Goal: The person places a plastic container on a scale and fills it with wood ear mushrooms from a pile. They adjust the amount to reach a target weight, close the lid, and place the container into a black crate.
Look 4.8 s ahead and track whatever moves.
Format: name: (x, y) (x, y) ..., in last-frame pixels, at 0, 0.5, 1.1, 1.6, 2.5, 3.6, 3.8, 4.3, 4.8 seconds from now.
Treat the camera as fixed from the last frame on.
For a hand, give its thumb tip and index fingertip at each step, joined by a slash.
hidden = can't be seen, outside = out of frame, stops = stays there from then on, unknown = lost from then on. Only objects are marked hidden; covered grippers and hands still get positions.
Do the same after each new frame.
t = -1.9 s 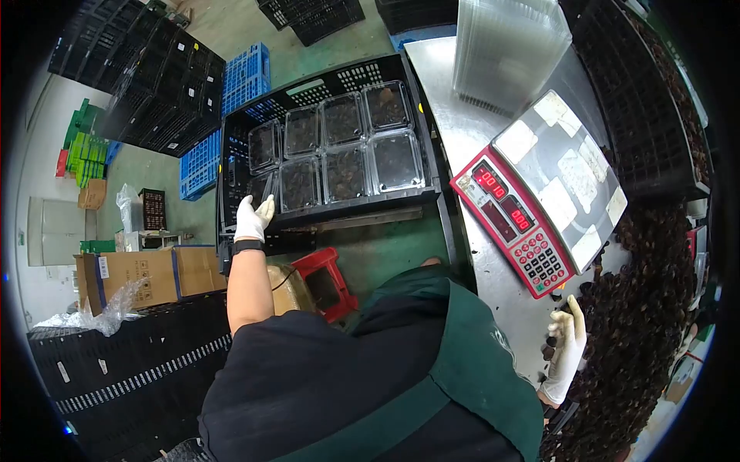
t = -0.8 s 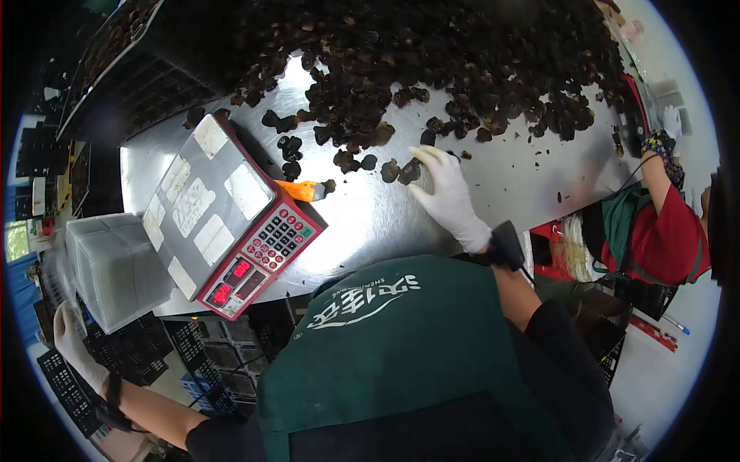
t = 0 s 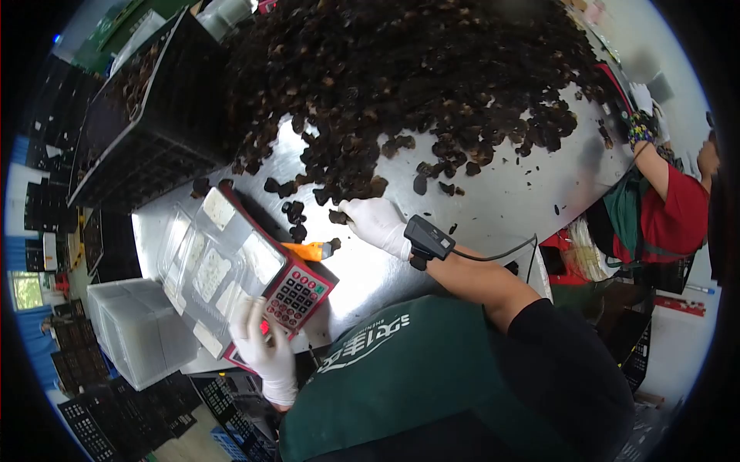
clear plastic clamshell container: (215, 275) (214, 271) (214, 271) (210, 269) (193, 288) (214, 255) (226, 256) stops
dark wood ear mushroom piece: (339, 216) (507, 255) hidden hidden hidden hidden hidden hidden hidden
handful of wood ear mushrooms: hidden hidden (334, 182) (386, 163) (332, 231) (222, 290) (238, 273) stops
handful of wood ear mushrooms: hidden hidden hidden hidden hidden hidden hidden (344, 147) (411, 117)
left hand: (266, 317)/(260, 301) (369, 296)/(376, 281) (347, 307)/(352, 293) (200, 315)/(179, 302) (290, 242)/(277, 223) (233, 319)/(211, 303) (242, 317)/(229, 300) stops
right hand: (352, 220)/(346, 211) (512, 262)/(502, 248) (331, 206)/(320, 186) (373, 137)/(365, 137) (322, 194)/(298, 205) (233, 297)/(227, 285) (327, 161)/(319, 125) (343, 142)/(337, 139) (417, 90)/(399, 79)

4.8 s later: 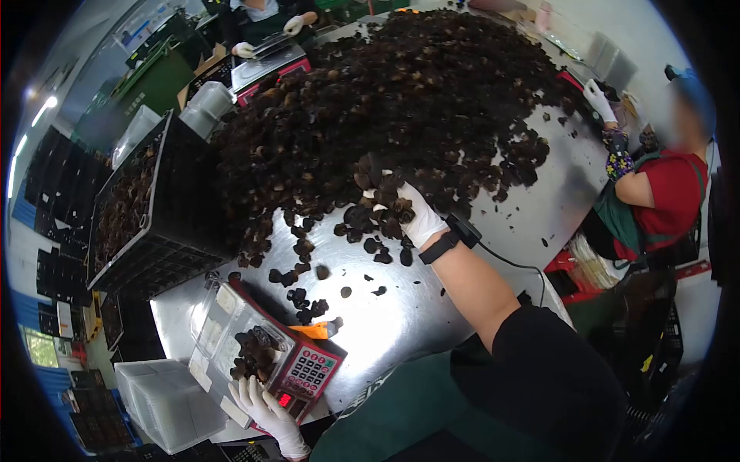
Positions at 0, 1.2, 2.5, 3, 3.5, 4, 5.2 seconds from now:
clear plastic clamshell container: (244, 338) (221, 359) (231, 356) (231, 356) (231, 347) (234, 347) (244, 354)
handful of wood ear mushrooms: (385, 196) (230, 362) (251, 350) stops
small bunch of wood ear mushrooms: hidden hidden hidden (373, 272) (306, 348) (332, 320) (304, 335)
left hand: (262, 392)/(251, 379) (241, 391)/(196, 382) outside (194, 372)/(189, 365) (261, 378)/(224, 335) (211, 370)/(177, 351) (252, 397)/(226, 385)
right hand: (379, 176)/(362, 169) (211, 360)/(205, 357) (364, 274)/(358, 278) (362, 256)/(353, 260) (302, 347)/(279, 338) (315, 314)/(314, 317) (273, 330)/(288, 338)

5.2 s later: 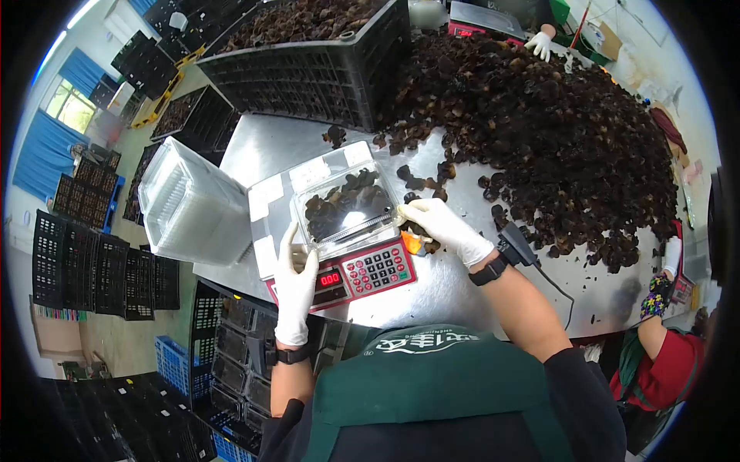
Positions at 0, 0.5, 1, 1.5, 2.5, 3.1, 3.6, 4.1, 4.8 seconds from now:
clear plastic clamshell container: (346, 210) (349, 215) (345, 279) (300, 349) hidden hidden hidden hidden hidden
clear plastic clamshell container: hidden hidden hidden hidden hidden (135, 160) (350, 204) (350, 206) (333, 212)
handful of wood ear mushrooms: (345, 208) (345, 213) (347, 277) (305, 343) hidden hidden hidden hidden hidden
small bunch of wood ear mushrooms: (421, 234) (418, 243) (421, 295) (397, 318) (472, 288) (523, 273) hidden hidden hidden
handful of wood ear mushrooms: hidden hidden hidden hidden hidden hidden hidden (527, 201) (531, 178)
left hand: (314, 254)/(297, 226) (316, 259)/(291, 229) (316, 333)/(290, 295) (288, 363)/(288, 341) (179, 221)/(167, 201) (145, 196)/(142, 184) (347, 251)/(354, 240) (347, 256)/(356, 241) (296, 246)/(285, 218)
right hand: (400, 209)/(401, 227) (401, 221)/(400, 236) (399, 283)/(404, 293) (371, 301)/(379, 316) (465, 267)/(454, 281) (518, 266)/(515, 259) (555, 226)/(558, 217) (511, 214)/(524, 182) (530, 160)/(521, 160)

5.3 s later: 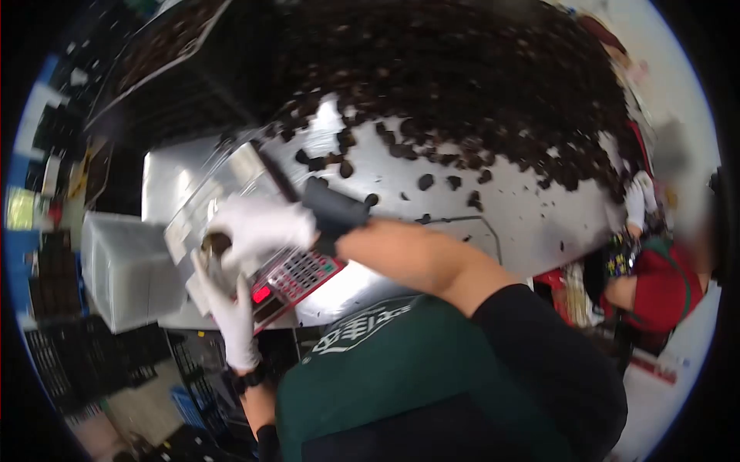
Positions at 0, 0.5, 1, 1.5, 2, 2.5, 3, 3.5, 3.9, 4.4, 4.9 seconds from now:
clear plastic clamshell container: (231, 228) (247, 226) (251, 222) (249, 219) (245, 224) (240, 224) (237, 215) (242, 214) (235, 221) stops
handful of wood ear mushrooms: (216, 244) (255, 244) (255, 244) (255, 244) (255, 244) (255, 244) hidden hidden hidden hidden hidden
handful of wood ear mushrooms: hidden hidden (448, 118) (446, 117) (454, 126) (307, 171) (234, 245) (252, 234) stops
small bunch of wood ear mushrooms: hidden hidden hidden hidden hidden hidden hidden hidden (441, 133) (398, 142) (272, 182)
left hand: (237, 280)/(194, 251) (238, 277)/(207, 251) (239, 276)/(212, 249) (238, 278)/(215, 248) (236, 281)/(215, 248) (217, 276)/(185, 252) (241, 270)/(203, 244) (237, 257)/(214, 223) (166, 286)/(142, 269) (183, 295)/(164, 277) (197, 277)/(174, 256)
right hand: (231, 260)/(219, 237) (456, 144)/(466, 118) (421, 120)/(438, 91) (439, 107)/(442, 105) (453, 98)/(443, 98) (278, 156)/(274, 161) (229, 264)/(214, 228) (397, 121)/(391, 104) (434, 115)/(427, 107) (403, 114)/(389, 124) (261, 158)/(252, 166)

